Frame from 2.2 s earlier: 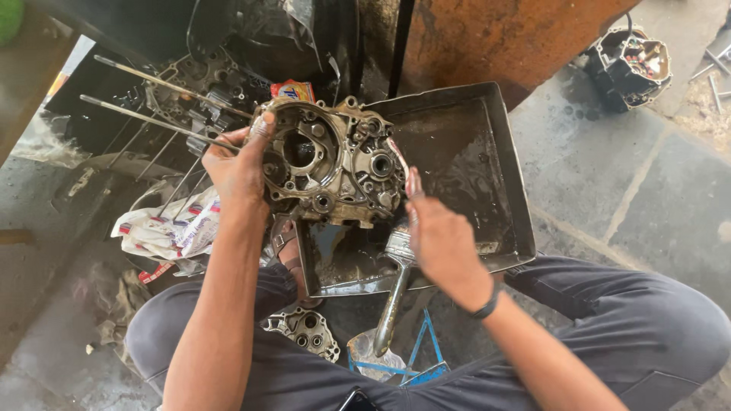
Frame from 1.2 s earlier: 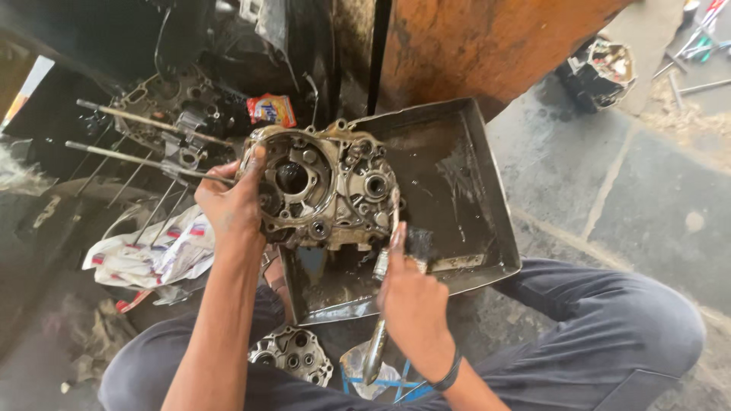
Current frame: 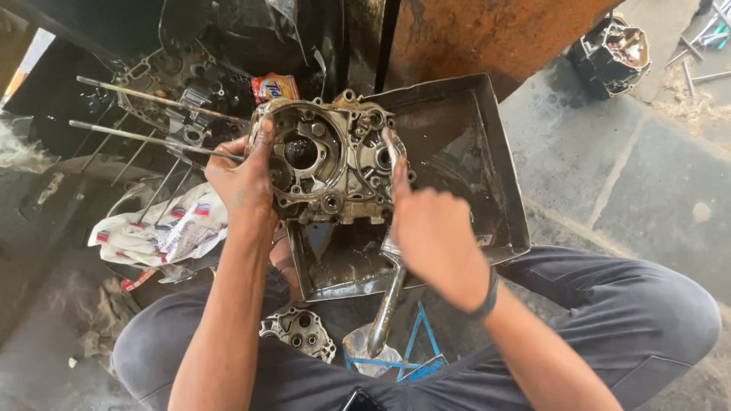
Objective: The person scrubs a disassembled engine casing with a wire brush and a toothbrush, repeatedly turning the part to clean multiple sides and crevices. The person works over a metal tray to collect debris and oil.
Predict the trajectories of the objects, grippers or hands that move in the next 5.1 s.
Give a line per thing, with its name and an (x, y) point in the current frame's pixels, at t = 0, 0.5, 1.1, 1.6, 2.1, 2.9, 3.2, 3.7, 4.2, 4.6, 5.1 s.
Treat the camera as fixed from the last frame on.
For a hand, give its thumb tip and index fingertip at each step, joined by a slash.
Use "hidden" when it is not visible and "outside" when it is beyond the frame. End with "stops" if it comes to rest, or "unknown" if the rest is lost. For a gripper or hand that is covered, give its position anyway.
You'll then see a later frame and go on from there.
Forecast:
white and pink toothbrush: (394, 158) (392, 146) (388, 112) (390, 113) (406, 152) (370, 160) (378, 155) (465, 154) (401, 114) (414, 140) (415, 128)
left hand: (266, 124)/(255, 138) (268, 128)/(260, 145) (271, 127)/(262, 143) (273, 130)/(261, 145) (270, 128)/(259, 143) (271, 136)/(258, 147) (270, 135)/(256, 145) (270, 133)/(255, 145) (275, 134)/(260, 147) (272, 135)/(259, 144) (265, 139)/(252, 147)
right hand: (409, 211)/(410, 168) (427, 186)/(411, 143) (420, 99)/(400, 84) (408, 101)/(419, 92) (423, 165)/(422, 171) (379, 133)/(364, 152) (385, 140)/(372, 169) (472, 152)/(489, 152) (412, 108)/(427, 100) (424, 144)/(424, 166) (433, 139)/(436, 134)

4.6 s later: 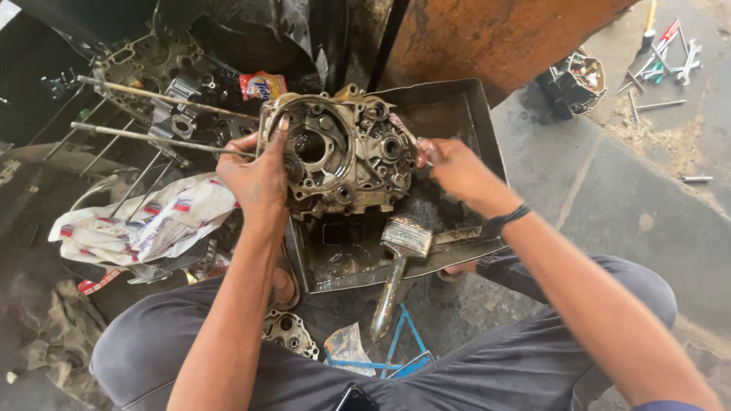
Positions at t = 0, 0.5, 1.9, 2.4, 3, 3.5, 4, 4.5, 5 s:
white and pink toothbrush: (413, 140) (423, 126) (427, 172) (418, 158) (409, 173) (396, 151) (404, 152) (415, 192) (452, 187)
left hand: (280, 126)/(264, 134) (272, 130)/(258, 137) (274, 126)/(255, 133) (281, 126)/(264, 134) (280, 123)/(261, 133) (282, 125)/(265, 136) (282, 124)/(263, 134) (279, 122)/(265, 131) (259, 130)/(260, 129)
right hand: (423, 144)/(421, 166) (434, 139)/(436, 135) (437, 182)/(446, 179) (432, 155)/(441, 155) (424, 181)/(430, 181) (407, 151)/(428, 153) (425, 151)/(438, 153) (432, 202)/(435, 202) (475, 210)/(473, 187)

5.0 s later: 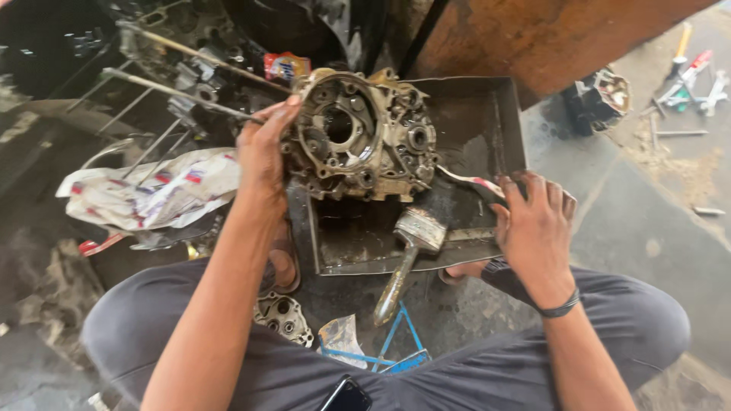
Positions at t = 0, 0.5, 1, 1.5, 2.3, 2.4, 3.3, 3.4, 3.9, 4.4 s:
engine casing half with two long studs: (361, 136) (363, 135) (370, 131) (419, 114) (442, 109) (439, 108) (430, 96) (430, 96) (437, 107) (439, 105)
flat metal scraper blade: (471, 234) (462, 235) (462, 208) (461, 167) (472, 151) (462, 165) (449, 162) (453, 155) (477, 154) (467, 145)
left hand: (290, 102)/(289, 103) (292, 102)/(299, 120) (320, 76)/(312, 72) (392, 28)/outside (428, 25)/outside (425, 26)/outside (414, 18)/outside (409, 24)/outside (415, 25)/outside (424, 30)/outside
right hand: (497, 210)/(498, 186) (480, 235)/(476, 224) (511, 202)/(511, 196) (469, 164)/(474, 162) (483, 146)/(487, 161) (483, 146)/(488, 160) (460, 160)/(478, 167) (464, 159)/(479, 163) (494, 158)/(502, 162) (473, 140)/(484, 143)

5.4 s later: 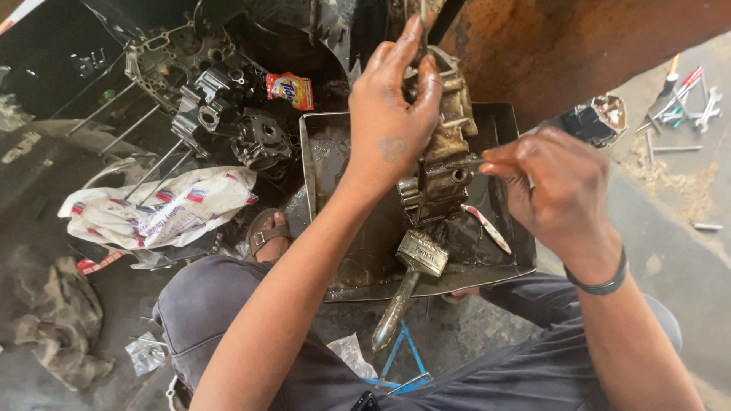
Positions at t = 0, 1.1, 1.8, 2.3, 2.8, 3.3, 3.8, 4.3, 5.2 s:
left hand: (429, 65)/(420, 14) (427, 67)/(411, 10) (428, 65)/(416, 12) (432, 72)/(414, 14) (427, 67)/(409, 18) (427, 68)/(407, 8) stops
right hand: (496, 156)/(496, 157) (507, 162)/(502, 165) (497, 140)/(492, 141) (500, 151)/(490, 147) (506, 152)/(488, 144) (508, 145)/(486, 145) (505, 148)/(493, 144) (519, 149)/(489, 140) (503, 156)/(487, 150)

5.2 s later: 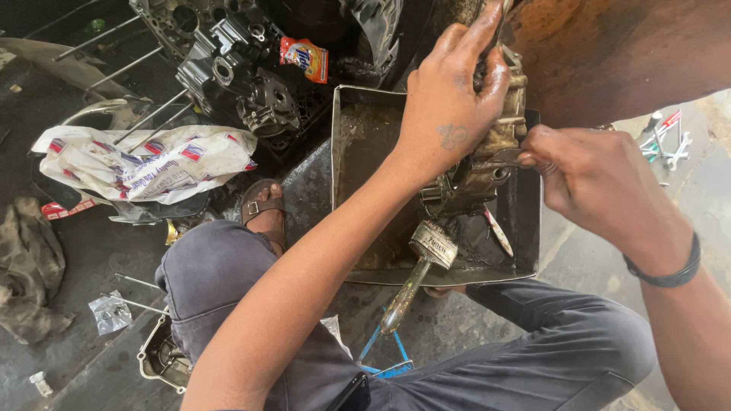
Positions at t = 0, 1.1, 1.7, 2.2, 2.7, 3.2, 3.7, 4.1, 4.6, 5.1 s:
flat metal scraper blade: (513, 160) (555, 158) (517, 165) (526, 156) (512, 165) (508, 172) (500, 191) (476, 199) (452, 208) (491, 189)
left hand: (499, 58)/outside (498, 44)/(483, 26) (482, 48)/(463, 34) (480, 50)/(466, 31) (477, 52)/(461, 29) (476, 50)/(463, 33) (473, 54)/(463, 38) (475, 51)/(470, 40) (470, 53)/(463, 46) (459, 54)/(455, 49)
right hand: (549, 161)/(536, 154) (563, 161)/(566, 171) (544, 160)/(549, 170) (544, 160)/(551, 170) (531, 171)/(531, 173) (527, 169)/(526, 175) (518, 174)/(514, 176) (491, 195)/(486, 199) (452, 218)/(442, 220) (501, 197)/(506, 188)

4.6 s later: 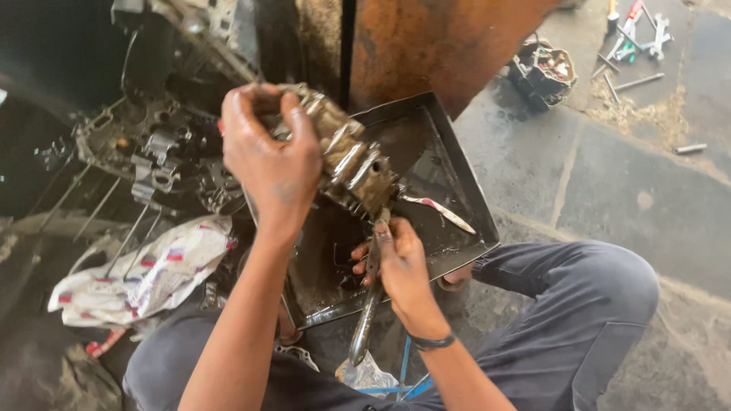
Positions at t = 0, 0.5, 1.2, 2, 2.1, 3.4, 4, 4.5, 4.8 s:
white and pink toothbrush: (435, 208) (435, 208) (434, 205) (429, 202) (417, 209) (388, 206) (404, 200) (387, 195) (394, 204)
flat metal scraper blade: (384, 217) (403, 188) hidden hidden (454, 235) stops
left hand: (285, 98)/(273, 96) (278, 101)/(271, 100) (274, 108)/(270, 109) (304, 125)/(243, 135) (315, 125)/(228, 133) (305, 110)/(259, 106) (310, 101)/(262, 105) (313, 105)/(259, 101) (318, 101)/(269, 98)
right hand: (384, 227)/(377, 233) (413, 192)/(412, 182) (445, 216)/(447, 209) (439, 236)/(439, 199) (425, 251)/(427, 211) (392, 255)/(396, 214) (405, 250)/(413, 211) (382, 241)/(387, 200) (394, 246)/(394, 209)

